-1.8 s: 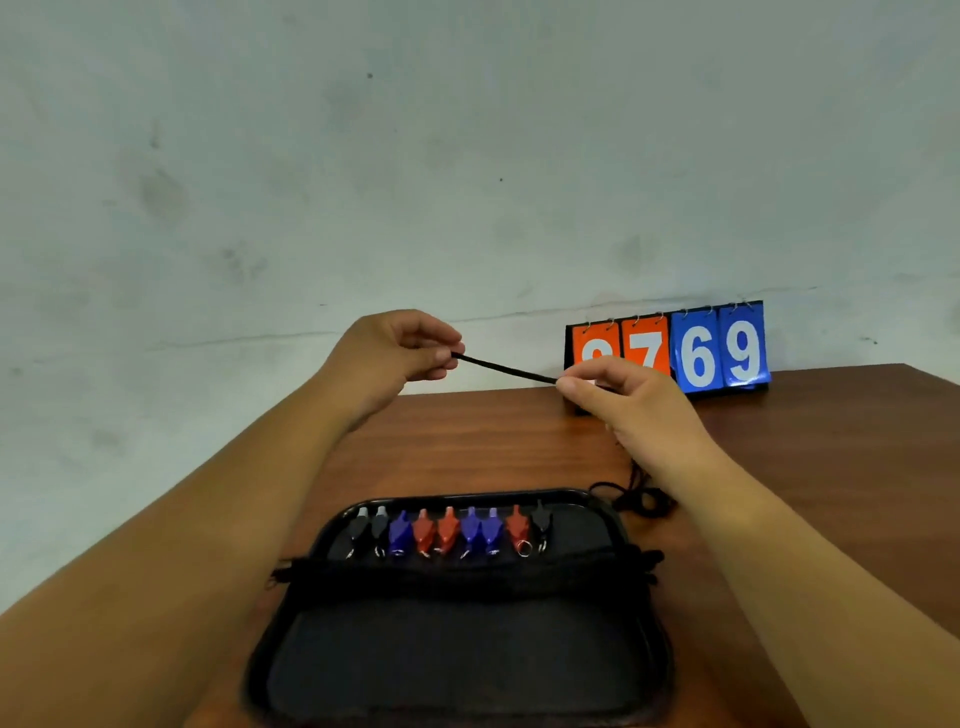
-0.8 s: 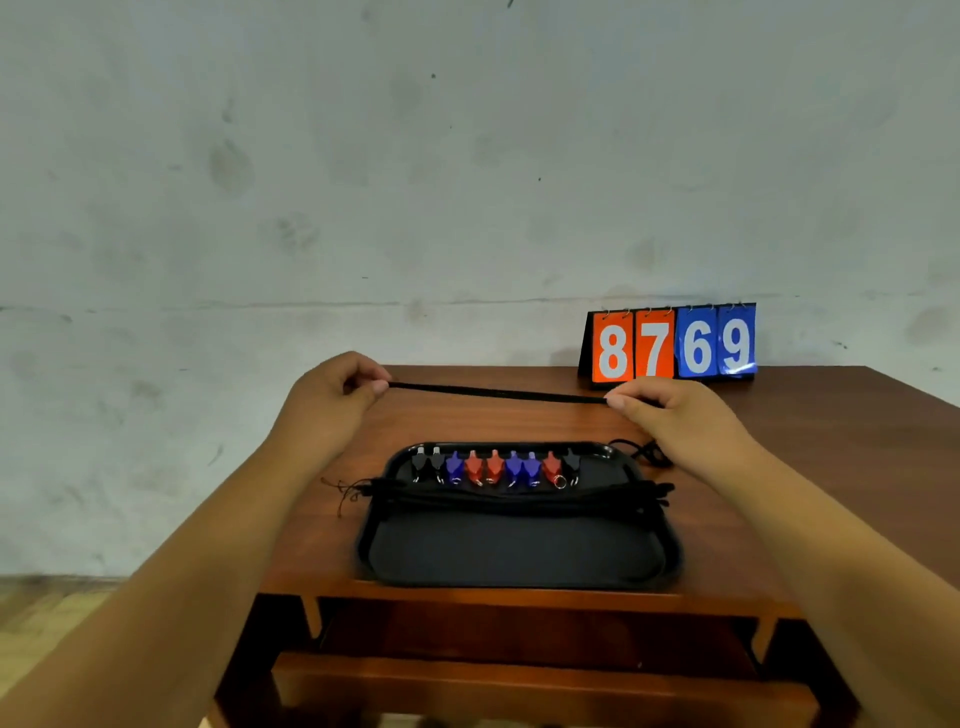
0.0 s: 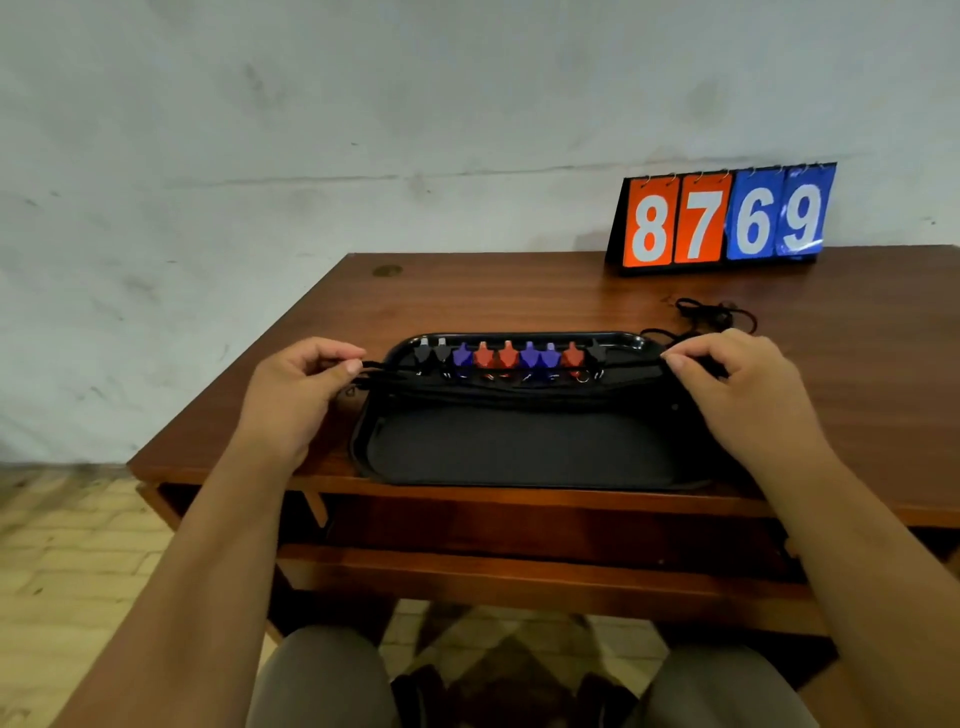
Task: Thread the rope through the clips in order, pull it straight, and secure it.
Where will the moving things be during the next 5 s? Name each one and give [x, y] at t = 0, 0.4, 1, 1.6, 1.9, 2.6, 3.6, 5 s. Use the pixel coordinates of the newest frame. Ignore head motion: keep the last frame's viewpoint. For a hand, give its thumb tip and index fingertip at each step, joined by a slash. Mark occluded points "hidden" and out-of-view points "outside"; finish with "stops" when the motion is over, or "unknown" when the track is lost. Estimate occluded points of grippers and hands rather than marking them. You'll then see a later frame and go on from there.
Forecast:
black lanyard cord: [708, 317] [708, 317] [708, 317] [708, 317] [708, 317] [745, 314] [771, 299] [757, 261]
left hand: [355, 368]/[360, 358] [349, 372]/[365, 363] [341, 361]/[361, 351] [539, 331]/[561, 329] [649, 308]/[664, 309] [744, 294]/[750, 297] [752, 295]/[778, 283] [655, 207]/[661, 208]
right hand: [678, 357]/[667, 359] [679, 363]/[664, 361] [699, 351]/[680, 358] [761, 305]/[741, 304] [761, 331]/[742, 334] [738, 329]/[745, 304] [776, 319]/[795, 299] [854, 306]/[829, 306]

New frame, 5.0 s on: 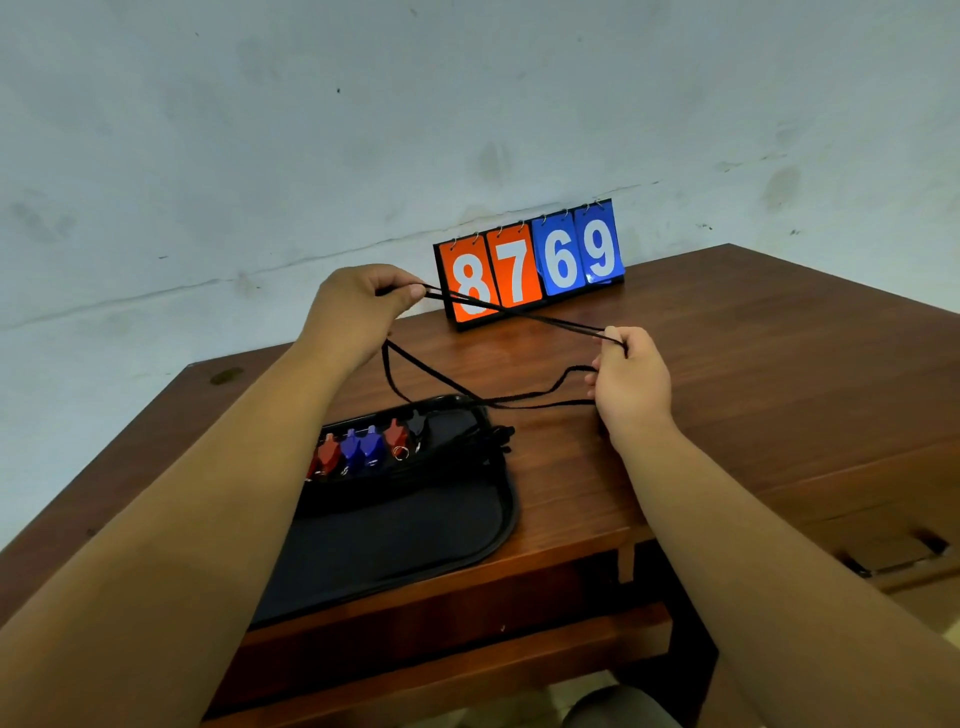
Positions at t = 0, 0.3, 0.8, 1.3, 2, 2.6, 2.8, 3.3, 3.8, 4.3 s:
black lanyard cord: [518, 314] [503, 316] [478, 323] [449, 319] [527, 298] [471, 213] [484, 258] [480, 308] [466, 346] [463, 376]
black lanyard cord: hidden hidden [490, 385] [478, 391] [478, 391] [478, 391] [435, 389] [346, 369] [316, 384] [339, 362]
left hand: [416, 284]/[424, 284] [390, 269]/[399, 270] [371, 238]/[378, 246] [313, 265]/[324, 269] [453, 323]/[462, 283] [436, 241]/[455, 256] [390, 261]/[413, 272] [347, 291]/[365, 306] [358, 331]/[325, 354] [353, 297]/[360, 322]
right hand: [616, 332]/[602, 334] [601, 340]/[589, 338] [577, 355]/[565, 346] [572, 340]/[557, 336] [550, 197]/[525, 198] [610, 157]/[589, 165] [644, 251]/[618, 265] [653, 324]/[634, 326] [628, 356]/[618, 359] [610, 365]/[623, 354]

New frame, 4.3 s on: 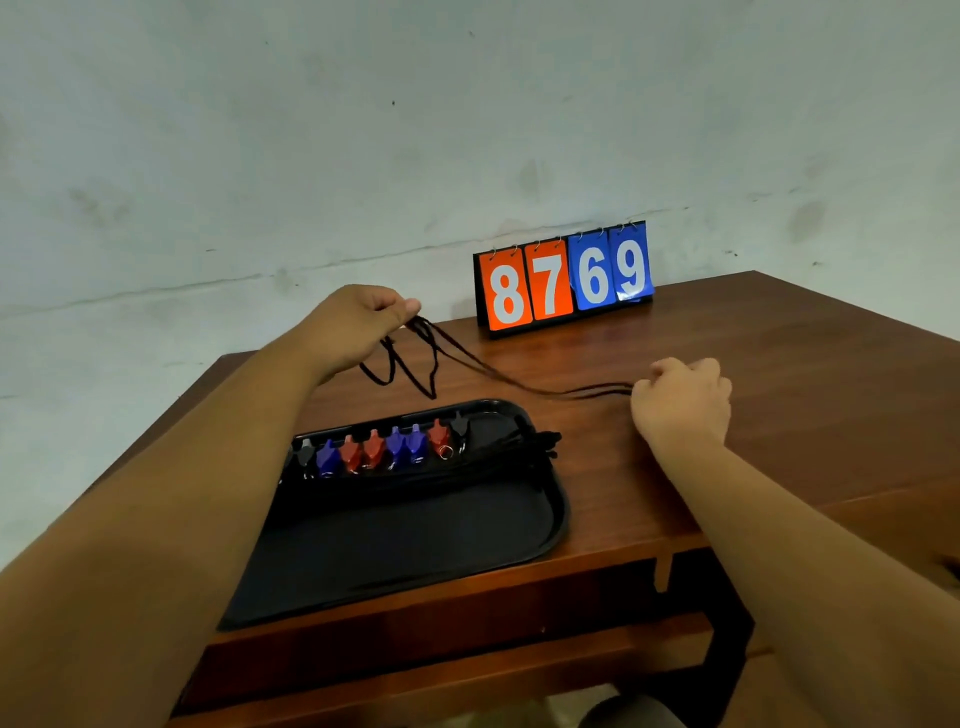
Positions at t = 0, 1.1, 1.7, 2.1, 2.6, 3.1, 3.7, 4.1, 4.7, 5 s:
black lanyard cord: [510, 381] [532, 379] [580, 400] [577, 399] [576, 291] [514, 242] [432, 337] [407, 382] [386, 423] [393, 436]
black lanyard cord: [398, 360] [429, 324] [343, 396] [354, 399] stops
left hand: [415, 298]/[416, 323] [406, 223]/[403, 279] [277, 270]/[308, 286] [376, 338]/[362, 338] [573, 335]/[578, 333] [458, 251]/[475, 273] [312, 419]/[328, 450] [241, 436]/[265, 427] [207, 463]/[221, 450] [218, 473]/[220, 471]
right hand: [651, 379]/[662, 370] [540, 342]/[526, 353] [613, 360]/[602, 370] [588, 354]/[580, 358] [564, 190]/[556, 208] [590, 98]/[582, 108] [575, 216]/[564, 223] [549, 314]/[548, 321] [538, 397]/[530, 397] [552, 407]/[538, 412]

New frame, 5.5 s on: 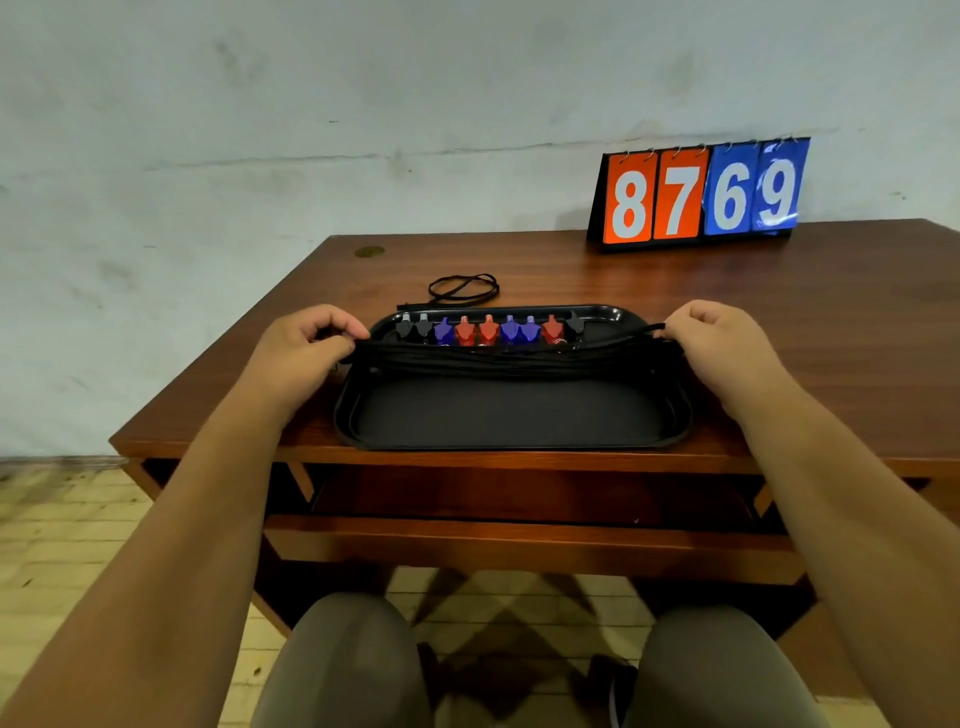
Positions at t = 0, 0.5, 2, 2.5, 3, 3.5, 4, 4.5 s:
black lanyard cord: [461, 290] [461, 290] [483, 277] [674, 286] [606, 253] [596, 295] [616, 258] [631, 309]
left hand: [346, 344]/[364, 339] [342, 335]/[362, 333] [508, 253]/[514, 255] [682, 269]/[691, 263] [508, 213]/[518, 212] [517, 230]/[557, 227] [574, 235]/[519, 236] [581, 248]/[588, 269]
right hand: [669, 325]/[660, 342] [669, 312]/[649, 321] [664, 288]/[657, 308] [684, 283]/[673, 277] [742, 279]/[709, 295] [725, 297]/[699, 298] [714, 306]/[703, 311] [723, 297]/[700, 301]

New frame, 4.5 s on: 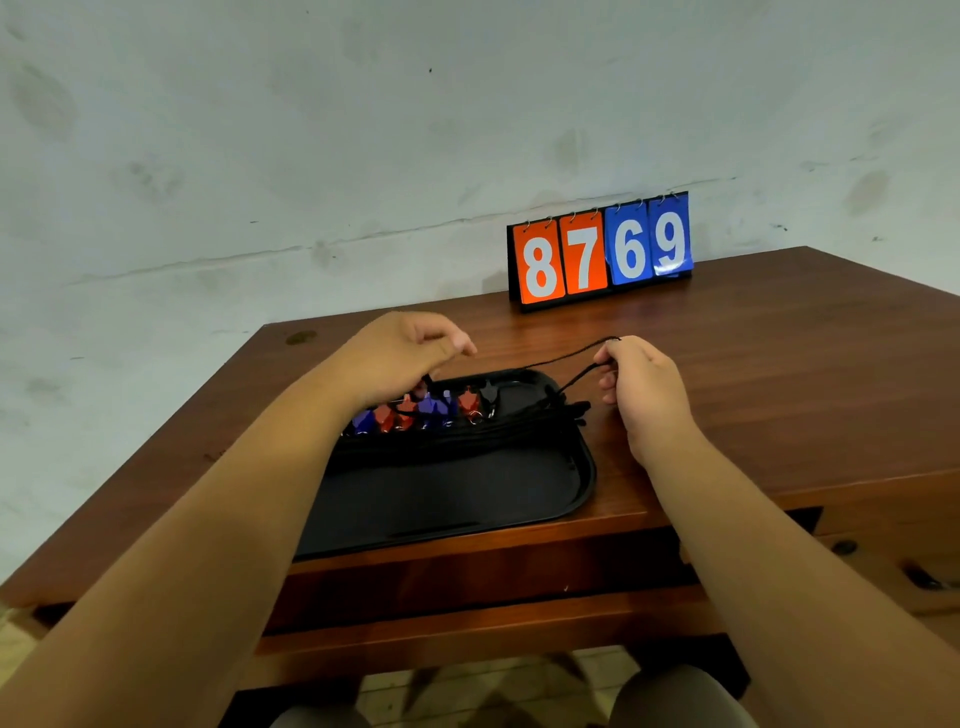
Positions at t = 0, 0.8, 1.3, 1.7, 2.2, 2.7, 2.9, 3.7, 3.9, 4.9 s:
black lanyard cord: [540, 371] [563, 397] [556, 399] [525, 348] [517, 343] [515, 350] [512, 346] [451, 326] [429, 346] [408, 438]
left hand: [466, 331]/[478, 349] [498, 476]/[514, 453] [512, 443]/[519, 440] [445, 320]/[487, 304] [448, 308]/[464, 293] [435, 344]/[458, 315] [446, 337]/[440, 322] [294, 290]/[306, 290] [262, 330]/[267, 326] [238, 437]/[258, 432]
right hand: [612, 354]/[591, 362] [610, 357]/[593, 365] [612, 350]/[590, 362] [613, 348]/[591, 354] [610, 349]/[590, 354] [613, 357]/[592, 355] [610, 356]/[593, 354] [612, 349]/[598, 345] [587, 354]/[578, 347] [557, 397]/[554, 400]

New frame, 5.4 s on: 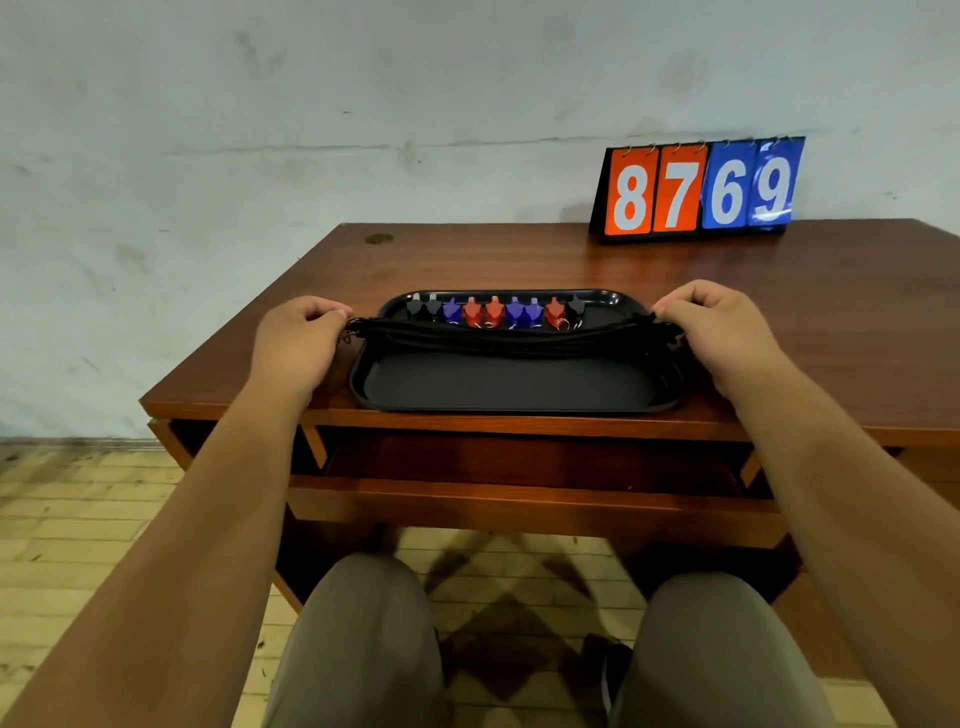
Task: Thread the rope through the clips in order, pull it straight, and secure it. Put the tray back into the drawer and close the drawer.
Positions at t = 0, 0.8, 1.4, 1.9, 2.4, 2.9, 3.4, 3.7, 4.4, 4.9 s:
black tray with whistles: [516, 351] [516, 351] [516, 351] [516, 351] [516, 351] [516, 351] [515, 351] [516, 358] [486, 452] [487, 565]
wooden sliding drawer: [533, 477] [533, 477] [533, 494] [533, 538] [533, 551] stops
left hand: [334, 310]/[352, 314] [381, 474]/[406, 463] [407, 556]/[429, 523] [389, 646]/[414, 604] [362, 608]/[389, 601] [348, 358]/[349, 350] [356, 352]/[363, 342] [349, 370]/[354, 346] [245, 492]/[249, 446] [187, 616]/[195, 552]
right hand: [664, 313]/[655, 316] [615, 473]/[587, 479] [562, 582]/[543, 524] [575, 664]/[547, 615] [603, 581]/[574, 562] [684, 347]/[681, 353] [666, 350]/[669, 335] [678, 357]/[678, 348] [762, 408]/[700, 443] [798, 535]/[744, 564]

